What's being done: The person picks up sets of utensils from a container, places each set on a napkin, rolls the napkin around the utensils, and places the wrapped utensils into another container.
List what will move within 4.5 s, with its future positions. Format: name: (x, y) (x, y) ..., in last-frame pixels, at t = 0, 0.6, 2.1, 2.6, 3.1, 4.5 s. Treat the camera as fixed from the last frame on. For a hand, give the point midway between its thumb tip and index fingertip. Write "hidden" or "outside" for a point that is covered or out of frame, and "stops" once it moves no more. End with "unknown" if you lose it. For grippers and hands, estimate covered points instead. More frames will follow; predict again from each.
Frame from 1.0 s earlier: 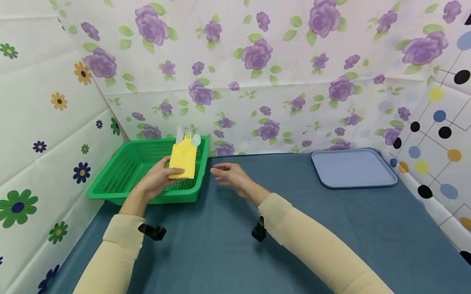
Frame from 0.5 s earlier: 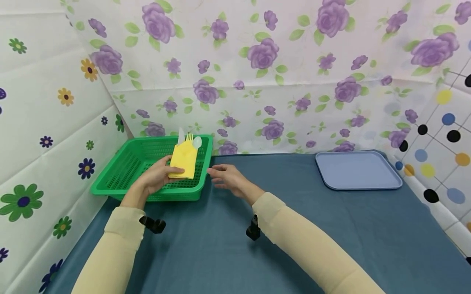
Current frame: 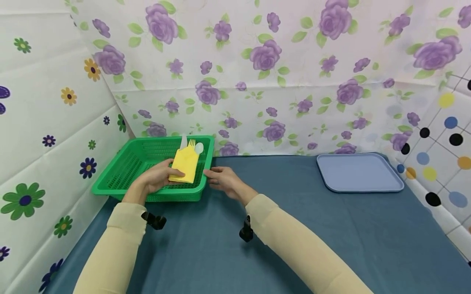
yellow napkin-wrapped utensil set: (186, 161) (187, 166) (195, 172) hidden hidden (193, 176)
left hand: (182, 166) (185, 172) (193, 184) unknown

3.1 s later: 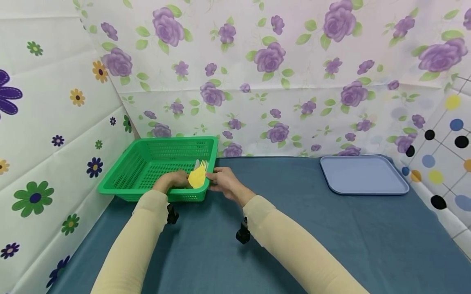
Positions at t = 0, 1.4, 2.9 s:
right hand: (204, 171) (204, 171) (229, 155)

